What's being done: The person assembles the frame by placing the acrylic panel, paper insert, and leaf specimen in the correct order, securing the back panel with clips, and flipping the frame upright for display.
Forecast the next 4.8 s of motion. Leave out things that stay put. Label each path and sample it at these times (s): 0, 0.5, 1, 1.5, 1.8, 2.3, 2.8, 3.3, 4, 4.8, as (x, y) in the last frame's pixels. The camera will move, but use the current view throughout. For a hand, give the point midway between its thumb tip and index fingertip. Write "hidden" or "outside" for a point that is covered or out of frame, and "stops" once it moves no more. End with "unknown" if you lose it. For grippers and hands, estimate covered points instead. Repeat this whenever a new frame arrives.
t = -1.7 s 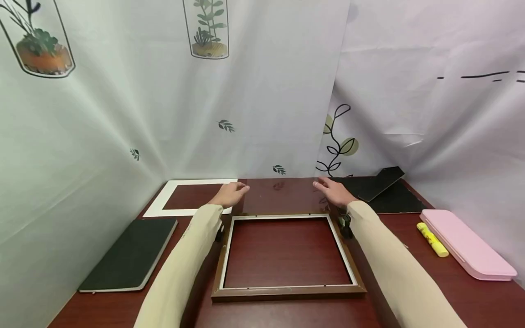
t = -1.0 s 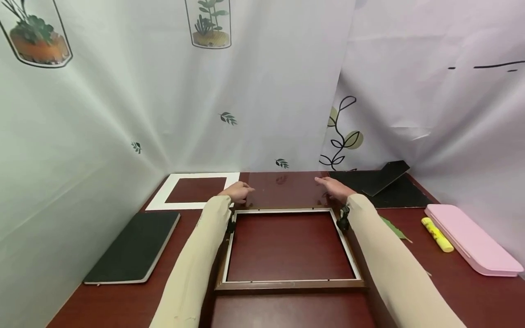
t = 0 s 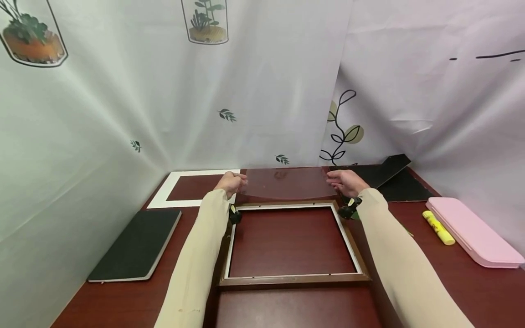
clear acrylic panel: (287, 184) (287, 182) (289, 186) (289, 198) (289, 208) (289, 221) (288, 230) (288, 234) stops
left hand: (243, 180) (240, 181) (238, 193) (233, 205) (232, 217) (227, 231) (225, 239) (227, 245) (225, 249) (228, 250)
right hand: (328, 174) (332, 176) (334, 183) (337, 195) (340, 205) (339, 217) (340, 226) (341, 228) (342, 229) (338, 232)

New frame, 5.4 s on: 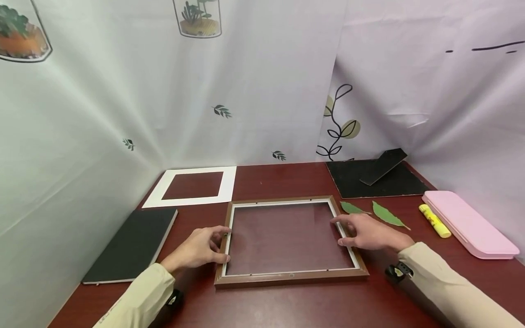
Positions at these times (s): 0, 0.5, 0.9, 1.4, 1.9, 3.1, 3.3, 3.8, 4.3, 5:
white paper mat insert: (193, 186) (193, 186) (193, 186) (193, 186) (193, 186) (193, 186) (193, 186) (190, 187) (200, 176) (241, 165)
left hand: (225, 248) (227, 254) (227, 254) (234, 254) (235, 246) (206, 197) (207, 198) (207, 198) (219, 183) (260, 181)
right hand: (332, 236) (335, 247) (335, 246) (330, 240) (327, 231) (282, 193) (258, 190) (242, 192) (242, 176) (268, 163)

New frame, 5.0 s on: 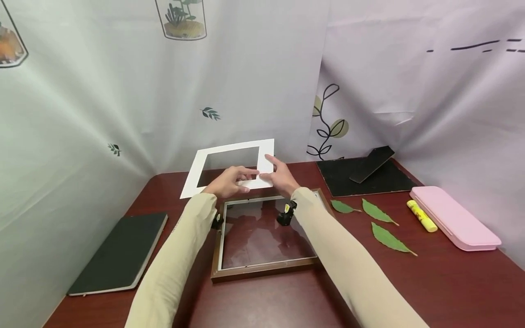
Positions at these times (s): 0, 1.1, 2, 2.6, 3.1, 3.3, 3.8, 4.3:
clear acrylic panel: (274, 229) (274, 229) (274, 229) (274, 229) (274, 229) (274, 229) (275, 226) (274, 215)
brown wooden picture frame: (275, 231) (275, 231) (275, 231) (275, 231) (275, 231) (275, 231) (275, 228) (274, 216)
white paper mat insert: (230, 167) (259, 165) (277, 206) (276, 225) (276, 227) (275, 229) (275, 226) (274, 215)
left hand: (250, 182) (204, 168) (222, 214) (218, 234) (219, 238) (220, 239) (219, 235) (221, 221)
right hand: (258, 164) (297, 167) (318, 200) (319, 216) (316, 223) (318, 226) (321, 219) (318, 208)

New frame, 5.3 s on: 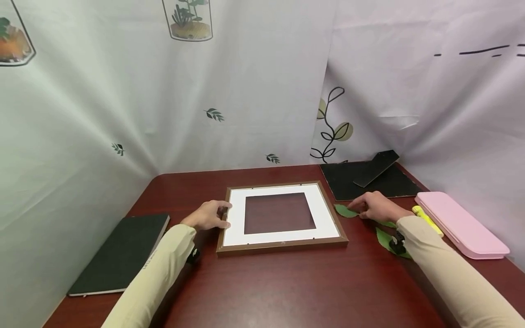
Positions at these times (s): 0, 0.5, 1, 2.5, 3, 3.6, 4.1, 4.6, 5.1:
small green leaf: (346, 211) (338, 201) (304, 199) (259, 203) stops
right hand: (354, 214) (345, 202) (309, 198) (262, 200) (264, 197) (305, 198) (366, 214) (390, 229) (390, 224)

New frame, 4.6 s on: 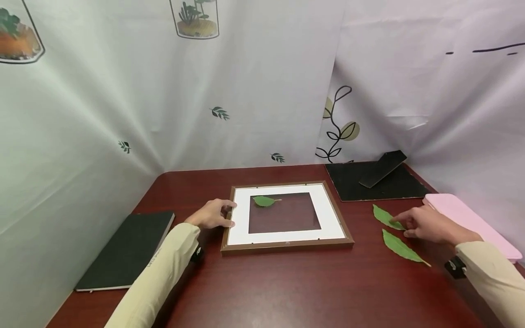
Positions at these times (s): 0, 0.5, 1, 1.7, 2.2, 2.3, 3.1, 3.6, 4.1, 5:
medium green leaf: (387, 218) (383, 218) (361, 207) (309, 220) (282, 220) (279, 220) (267, 218) stops
right hand: (397, 231) (397, 225) (375, 212) (320, 218) (293, 218) (289, 217) (276, 213) (276, 212) (308, 204) (411, 258)

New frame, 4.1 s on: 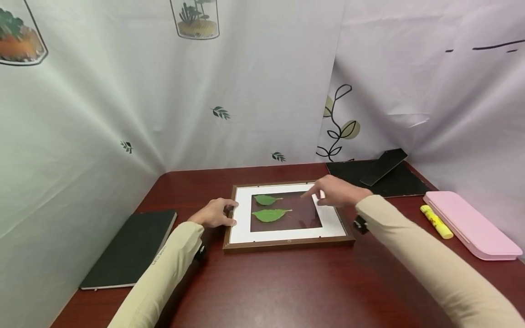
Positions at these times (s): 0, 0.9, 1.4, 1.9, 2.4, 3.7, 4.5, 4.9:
long green leaf: (402, 243) (402, 243) (398, 245) (390, 238) (370, 228) (313, 209) (298, 206) (296, 205)
right hand: (308, 202) (411, 256) (413, 253) (403, 248) (380, 238) (321, 212) (303, 213) (301, 213)

